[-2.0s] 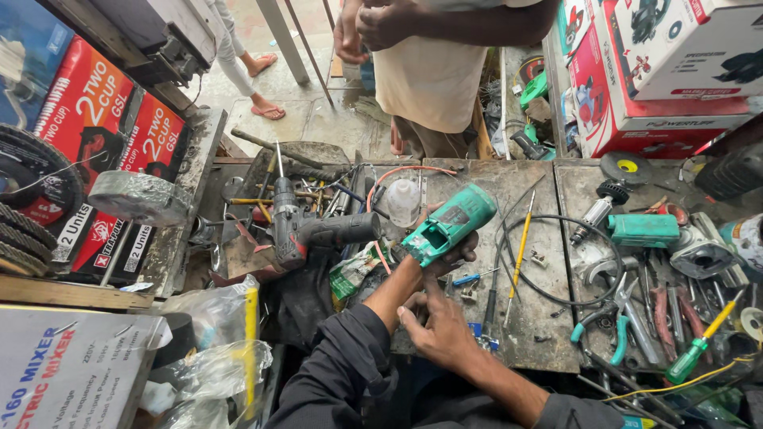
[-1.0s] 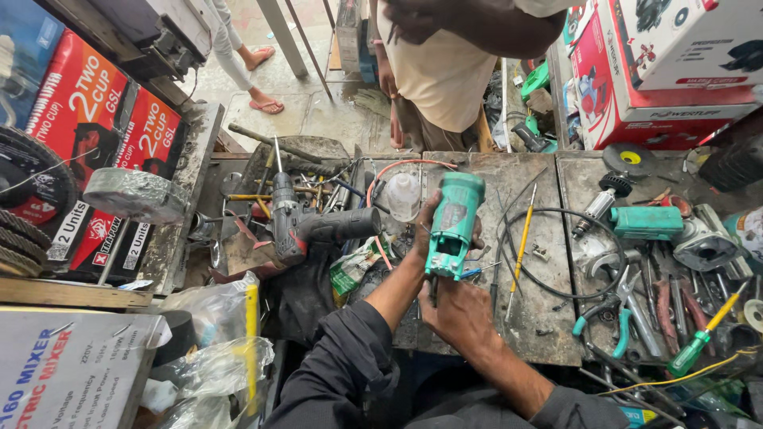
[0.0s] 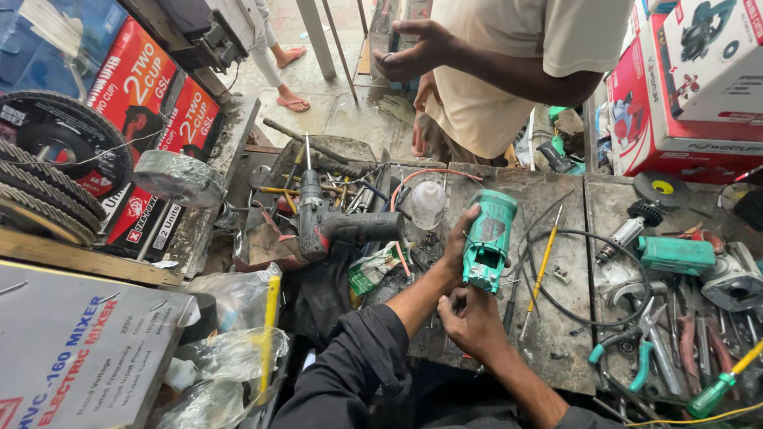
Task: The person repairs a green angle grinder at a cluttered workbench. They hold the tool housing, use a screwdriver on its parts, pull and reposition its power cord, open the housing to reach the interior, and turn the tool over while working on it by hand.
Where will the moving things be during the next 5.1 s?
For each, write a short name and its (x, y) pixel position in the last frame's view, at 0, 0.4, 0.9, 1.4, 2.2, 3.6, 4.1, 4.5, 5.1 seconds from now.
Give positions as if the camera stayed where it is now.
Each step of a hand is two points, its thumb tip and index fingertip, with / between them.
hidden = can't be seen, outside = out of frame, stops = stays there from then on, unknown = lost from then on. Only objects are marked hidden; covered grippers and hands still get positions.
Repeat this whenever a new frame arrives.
left hand: (474, 207)/(504, 222) (475, 206)/(500, 216) (477, 208)/(492, 218) (480, 212)/(490, 231) (482, 214)/(490, 227) (478, 212)/(484, 228) (471, 210)/(484, 223) (469, 210)/(482, 220) (472, 210)/(488, 221)
right hand: (441, 300)/(456, 298) (444, 302)/(445, 297) (496, 288)/(490, 287) (474, 285)/(473, 251) (490, 280)/(488, 278) (460, 277)/(461, 280) (450, 282)/(470, 275) (461, 280)/(462, 289) (453, 286)/(452, 295)

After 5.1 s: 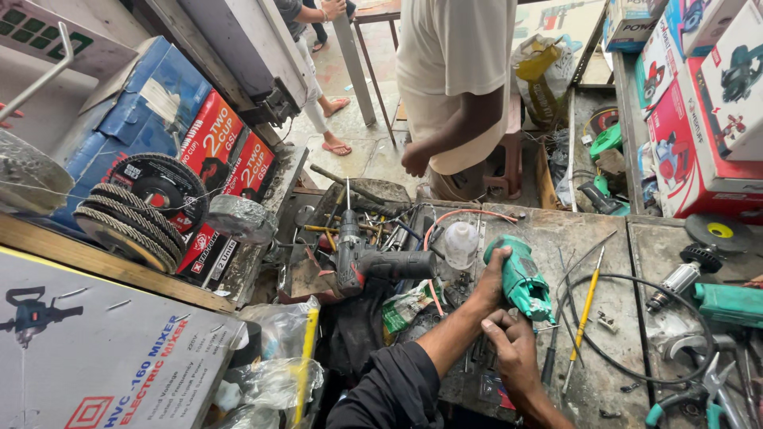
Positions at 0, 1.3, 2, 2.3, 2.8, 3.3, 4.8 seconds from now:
green angle grinder motor housing: (520, 276) (514, 277) (531, 296) (528, 295) (529, 297) (529, 293) (560, 328)
left hand: (506, 247)/(523, 259) (505, 251)/(516, 265) (530, 273)/(528, 293) (527, 272)/(529, 293) (526, 274)/(537, 295) (523, 269)/(544, 283) (566, 348)/(580, 299)
right hand: (488, 323)/(487, 332) (556, 327)/(553, 296) (562, 344)/(539, 326) (557, 344)/(537, 322) (537, 341)/(516, 313) (510, 350)/(506, 319) (567, 326)/(564, 308)

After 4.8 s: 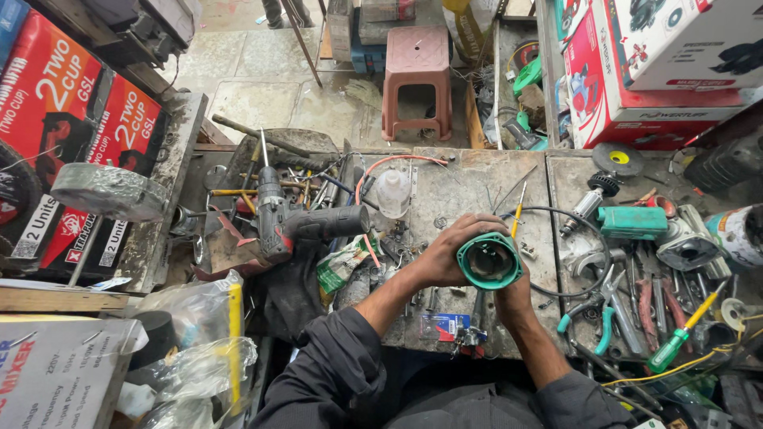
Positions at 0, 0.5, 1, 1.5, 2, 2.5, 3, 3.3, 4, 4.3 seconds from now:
green angle grinder motor housing: (489, 260) (489, 261) (489, 264) (487, 262) (485, 260) (484, 258) (481, 251) (483, 249) (477, 244) (479, 253)
right hand: (494, 256)/(492, 240) (494, 257)/(494, 239) (496, 260)/(491, 244) (490, 265)/(488, 249) (488, 265)/(487, 249) (487, 268)/(484, 251) (479, 272)/(488, 244) (481, 278)/(483, 254) (479, 273)/(477, 263) (478, 274)/(476, 259)

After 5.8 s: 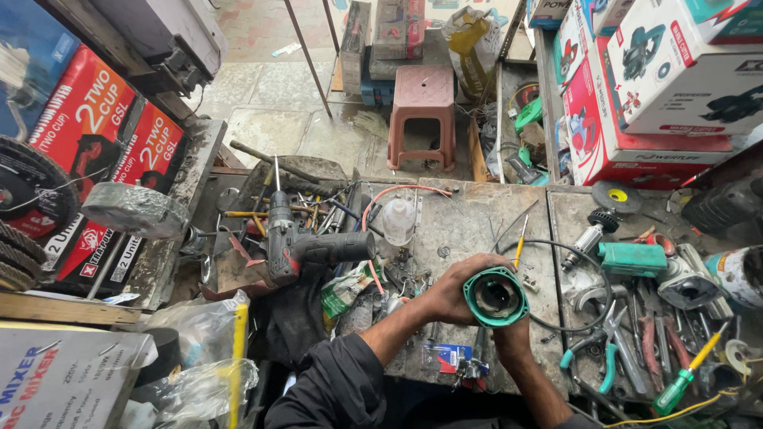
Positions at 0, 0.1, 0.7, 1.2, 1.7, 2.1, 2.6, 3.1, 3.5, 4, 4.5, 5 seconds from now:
green angle grinder motor housing: (495, 297) (494, 298) (489, 300) (487, 300) (488, 299) (488, 295) (490, 290) (489, 287) stops
left hand: (500, 320)/(512, 271) (501, 322)/(510, 270) (499, 323)/(510, 273) (499, 324)/(510, 273) (499, 324)/(508, 274) (493, 324)/(502, 269) (493, 322)/(499, 273) stops
right hand: (489, 299)/(492, 284) (491, 300)/(493, 284) (483, 307)/(483, 292) (483, 307)/(485, 291) (481, 309)/(481, 294) (478, 309)/(479, 294) (480, 311)/(482, 311) (477, 305)/(478, 295) (477, 306)/(479, 292) (477, 303)/(475, 294) (475, 305)/(477, 291) (475, 308)/(474, 298)

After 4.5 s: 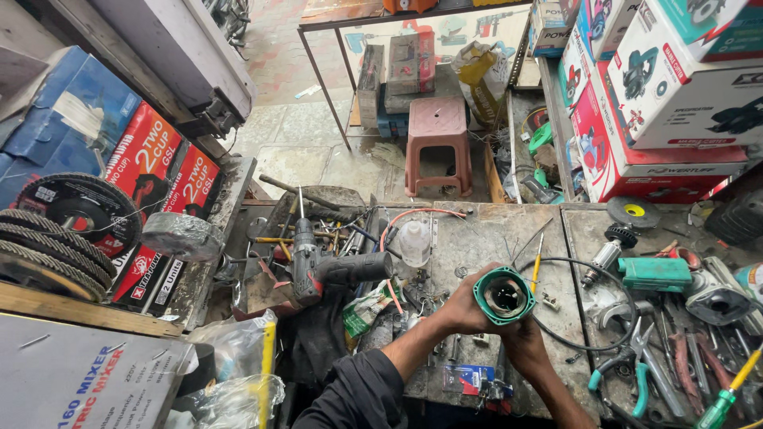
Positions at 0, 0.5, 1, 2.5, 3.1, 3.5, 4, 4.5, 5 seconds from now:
green angle grinder motor housing: (503, 296) (506, 300) (506, 299) (509, 299) (502, 293) (502, 294) (502, 310) stops

